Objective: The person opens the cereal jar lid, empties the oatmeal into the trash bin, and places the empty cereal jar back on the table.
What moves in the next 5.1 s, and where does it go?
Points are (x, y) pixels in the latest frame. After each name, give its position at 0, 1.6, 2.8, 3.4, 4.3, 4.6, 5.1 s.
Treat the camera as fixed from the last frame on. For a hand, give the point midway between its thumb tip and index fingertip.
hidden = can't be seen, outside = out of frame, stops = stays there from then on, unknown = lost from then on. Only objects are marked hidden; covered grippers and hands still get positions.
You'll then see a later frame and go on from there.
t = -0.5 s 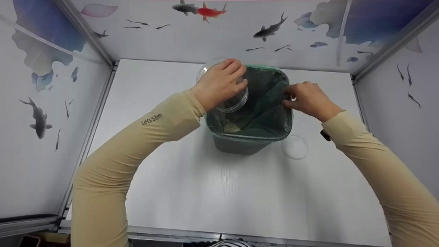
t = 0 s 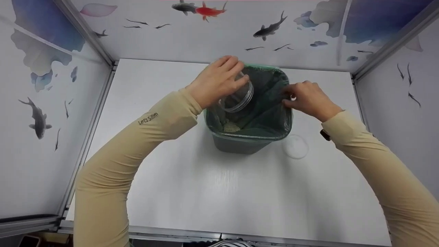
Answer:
clear plastic jar: (232, 89) (237, 73) hidden (243, 88) (224, 95) (210, 96) (191, 110)

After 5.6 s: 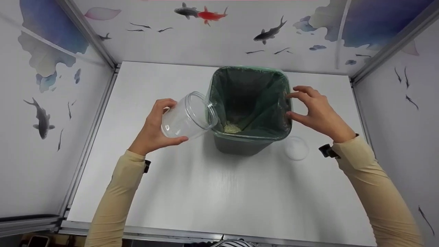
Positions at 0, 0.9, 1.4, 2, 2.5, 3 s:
clear plastic jar: (189, 117) (191, 133) (192, 151) (211, 170) (233, 173) (239, 173)
left hand: (186, 122) (191, 138) (194, 155) (212, 171) (232, 174) (237, 174)
right hand: (289, 107) (294, 109) (298, 110) (303, 110) stops

